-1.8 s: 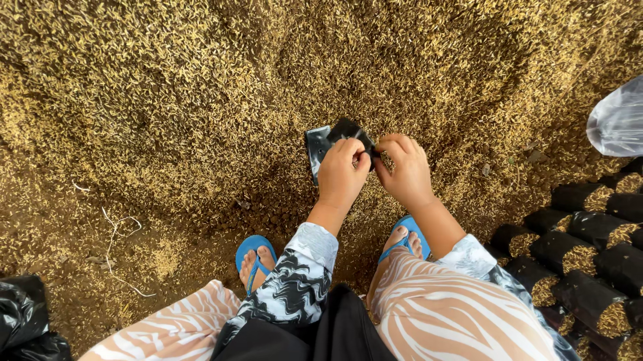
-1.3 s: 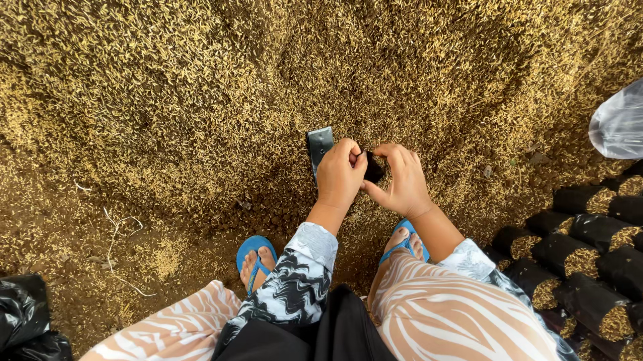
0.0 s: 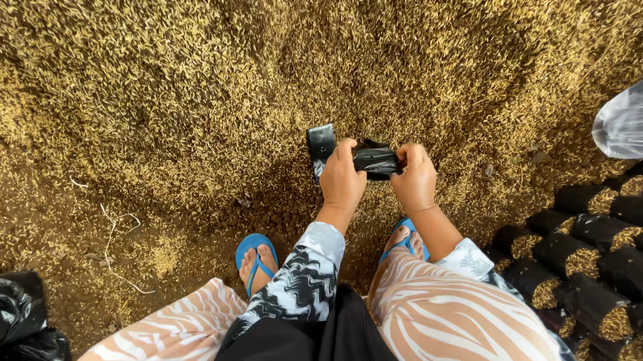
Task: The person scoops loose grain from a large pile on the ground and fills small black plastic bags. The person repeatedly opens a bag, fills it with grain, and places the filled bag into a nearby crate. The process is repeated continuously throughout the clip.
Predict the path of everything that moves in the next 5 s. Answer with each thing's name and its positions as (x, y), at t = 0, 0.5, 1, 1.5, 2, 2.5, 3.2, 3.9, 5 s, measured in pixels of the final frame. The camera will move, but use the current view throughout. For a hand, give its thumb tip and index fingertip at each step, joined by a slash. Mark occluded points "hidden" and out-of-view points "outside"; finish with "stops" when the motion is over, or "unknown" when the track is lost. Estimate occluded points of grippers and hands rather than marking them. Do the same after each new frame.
small black plastic bag: (374, 160) (374, 163) (383, 164) (381, 151) (387, 158) (389, 165) (403, 162) (379, 159) (390, 166)
left hand: (357, 170)/(352, 144) (356, 164)/(351, 156) (368, 159)/(369, 151) (354, 149)/(352, 151) (362, 154)/(359, 152) (364, 154)/(360, 154) (372, 176)/(378, 165) (360, 146)/(355, 146) (390, 173)/(376, 154)
right hand: (398, 167)/(401, 153) (395, 163)/(399, 157) (394, 165)/(391, 161) (416, 143)/(412, 153) (407, 155)/(401, 151) (401, 157)/(396, 161) (424, 147)/(402, 150) (385, 172)/(380, 163) (416, 146)/(382, 154)

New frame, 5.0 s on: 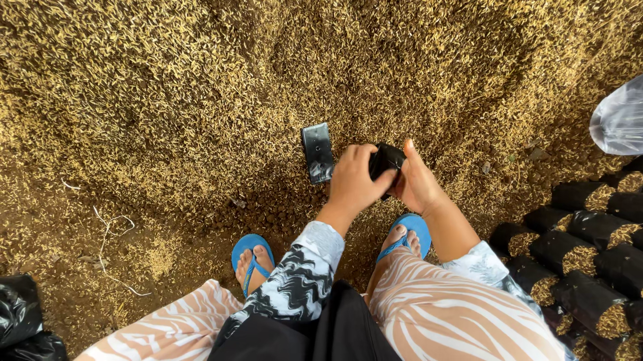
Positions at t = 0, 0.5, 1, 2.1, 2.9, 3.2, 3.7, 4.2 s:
small black plastic bag: (386, 163) (361, 166) (359, 163) (371, 157) (381, 159) (379, 154) (370, 154) (380, 147)
left hand: (386, 171)/(372, 151) (346, 152)/(342, 148) (350, 153)/(346, 142) (358, 151)/(356, 142) (369, 147)/(365, 140) (367, 138)/(366, 136) stops
right hand: (412, 144)/(378, 151) (390, 139)/(389, 131) (380, 145)/(380, 126) (388, 148)/(387, 142) (421, 114)/(423, 111) (404, 129)/(399, 135) (384, 150)/(390, 145) (400, 148)/(402, 137)

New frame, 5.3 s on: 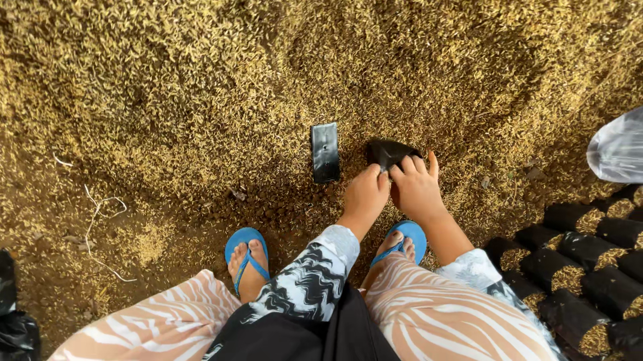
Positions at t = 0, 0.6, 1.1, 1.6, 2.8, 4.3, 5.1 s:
small black plastic bag: (390, 156) (395, 149) (395, 155) (385, 158) (384, 154) (376, 161) (376, 159)
left hand: (386, 172)/(378, 176) (395, 166)/(389, 172) (387, 154)/(375, 152) (375, 146)/(369, 146) (381, 164)/(380, 164) (369, 161)/(352, 170) (369, 157)/(359, 164)
right hand: (394, 185)/(392, 169) (403, 177)/(405, 166) (413, 171)/(408, 155) (401, 163)/(406, 157) (381, 184)/(383, 174) (436, 149)/(453, 136) (419, 142)/(416, 141)

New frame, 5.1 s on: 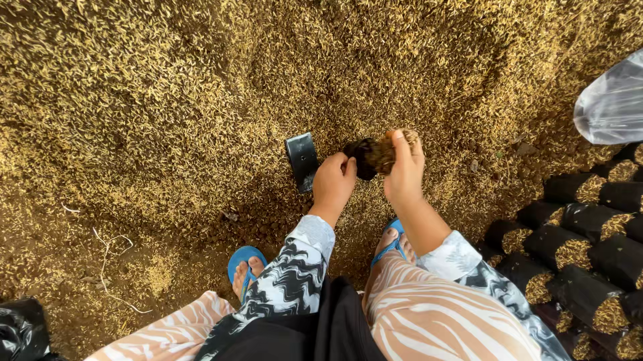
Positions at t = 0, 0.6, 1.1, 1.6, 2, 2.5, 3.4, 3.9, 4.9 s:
left hand: (354, 159)/(346, 167) (352, 159)/(346, 166) (352, 163)/(338, 175) (354, 165)/(341, 176) (355, 165)/(347, 171) (356, 164)/(350, 169) (360, 171)/(348, 182) (360, 173)/(347, 183) (361, 165)/(343, 153)
right hand: (399, 137)/(397, 136) (374, 181)/(361, 155) (455, 117)/(457, 101) (437, 124)/(444, 115) (385, 143)/(388, 140) (377, 188)/(364, 159) (383, 167)/(389, 145) (400, 141)/(398, 137) (386, 163)/(399, 149)

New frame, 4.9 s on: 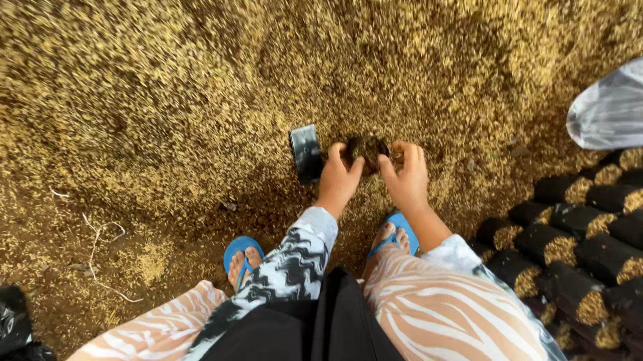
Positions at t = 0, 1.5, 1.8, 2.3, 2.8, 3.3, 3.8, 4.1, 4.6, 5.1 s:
left hand: (360, 160)/(343, 147) (348, 161)/(337, 162) (356, 166)/(343, 177) (355, 162)/(349, 169) (356, 157)/(347, 154) (359, 148)/(353, 147) (344, 156)/(340, 161) (356, 163)/(344, 173) (354, 162)/(348, 165) (355, 163)/(348, 162)
right hand: (385, 159)/(398, 146) (385, 128)/(390, 120) (393, 130)/(391, 128) (369, 185)/(364, 155) (379, 162)/(372, 148) (366, 145)/(368, 138) (392, 169)/(398, 161) (391, 143)/(393, 143) (367, 177)/(357, 153) (375, 175)/(361, 153)

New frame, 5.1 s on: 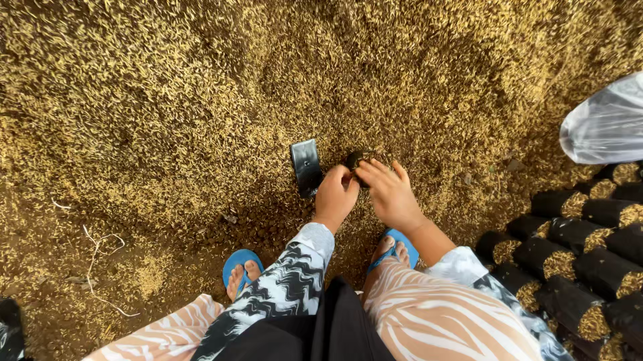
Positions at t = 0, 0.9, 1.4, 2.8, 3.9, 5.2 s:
small black plastic bag: (361, 163) (361, 169) (360, 167) (481, 318) hidden hidden
flat folded black plastic bag: (306, 166) (306, 166) (306, 166) (306, 166) (310, 155) (318, 144)
left hand: (354, 177)/(347, 176) (358, 179)/(349, 162) (355, 170)/(348, 158) (399, 171)/(406, 170) (346, 177)/(344, 176) (314, 142)/(318, 150)
right hand: (374, 188)/(360, 168) (373, 192)/(371, 170) (370, 198)/(363, 169) (463, 321)/(496, 308) (468, 44)/(460, 23) (310, 155)/(317, 155)

